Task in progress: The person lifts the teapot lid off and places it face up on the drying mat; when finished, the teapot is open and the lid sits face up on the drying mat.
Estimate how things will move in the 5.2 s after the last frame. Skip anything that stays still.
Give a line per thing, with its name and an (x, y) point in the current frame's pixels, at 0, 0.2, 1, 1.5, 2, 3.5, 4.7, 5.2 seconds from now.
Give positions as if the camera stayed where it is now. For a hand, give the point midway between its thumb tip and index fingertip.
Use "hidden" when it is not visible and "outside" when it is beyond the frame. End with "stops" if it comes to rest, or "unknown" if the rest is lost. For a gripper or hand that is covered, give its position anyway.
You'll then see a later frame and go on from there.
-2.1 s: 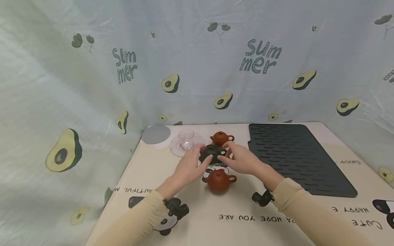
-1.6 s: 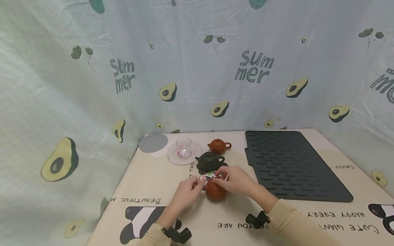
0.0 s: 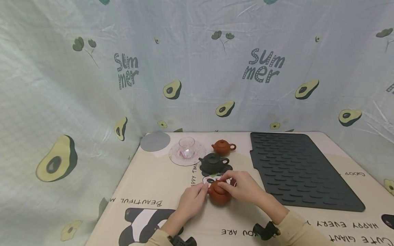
reddish-brown clay teapot lid: (219, 187) (220, 186) (223, 181) (227, 177) (234, 172) (250, 167) (263, 162) (272, 163)
right hand: (217, 183) (217, 181) (221, 176) (226, 172) (234, 168) (250, 159) (263, 155) (267, 157)

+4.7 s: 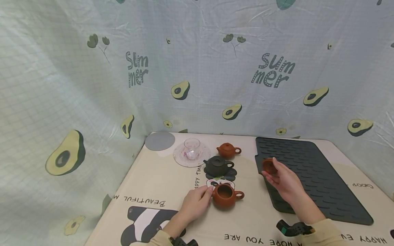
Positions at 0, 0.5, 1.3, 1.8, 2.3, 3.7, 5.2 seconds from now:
reddish-brown clay teapot lid: (269, 166) (279, 168) (294, 168) (301, 169) (307, 168) (323, 171) (324, 172)
right hand: (269, 159) (274, 161) (284, 167) (293, 166) (301, 166) (321, 172) (324, 178)

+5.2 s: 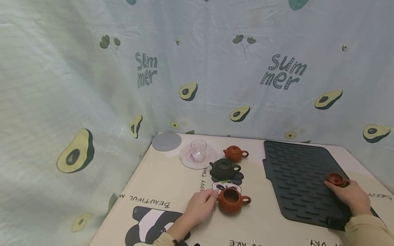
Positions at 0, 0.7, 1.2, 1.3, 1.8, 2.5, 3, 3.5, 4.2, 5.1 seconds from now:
left hand: (214, 196) (213, 195) (214, 195) (214, 194) (211, 192) (212, 185) (208, 171) (206, 163) stops
right hand: (337, 186) (340, 185) (339, 182) (336, 179) (299, 157) (247, 155) (225, 160) (221, 159) stops

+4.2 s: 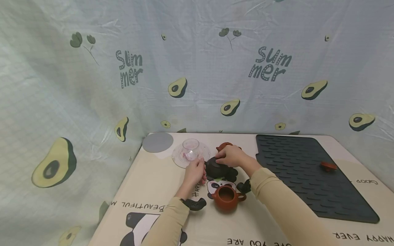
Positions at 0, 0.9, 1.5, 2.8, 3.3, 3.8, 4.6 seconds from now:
black clay teapot lid: (215, 161) (214, 159) (215, 158) (220, 154) (225, 153) (230, 153) (237, 153)
right hand: (213, 160) (212, 158) (213, 158) (219, 153) (224, 153) (228, 152) (236, 150)

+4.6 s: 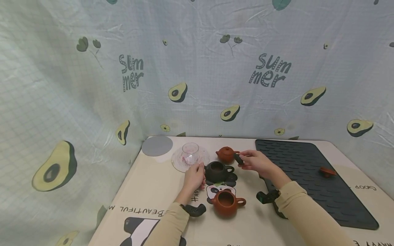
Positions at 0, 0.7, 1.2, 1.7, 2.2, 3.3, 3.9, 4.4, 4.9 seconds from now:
black clay teapot lid: (238, 159) (245, 158) (250, 156) (255, 158) (259, 160) (277, 162) (286, 164) (294, 166) (297, 168)
right hand: (237, 156) (243, 153) (249, 153) (254, 153) (257, 153) (271, 162) (280, 164) (291, 165) (294, 167)

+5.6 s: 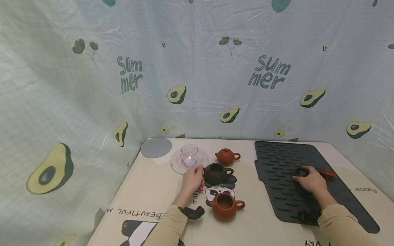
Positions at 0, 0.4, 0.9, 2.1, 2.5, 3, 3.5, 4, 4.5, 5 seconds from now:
left hand: (201, 170) (201, 169) (200, 170) (197, 168) (200, 163) (209, 154) (212, 149) (213, 154) stops
right hand: (298, 172) (299, 172) (300, 174) (301, 169) (283, 152) (249, 148) (231, 147) (225, 147) stops

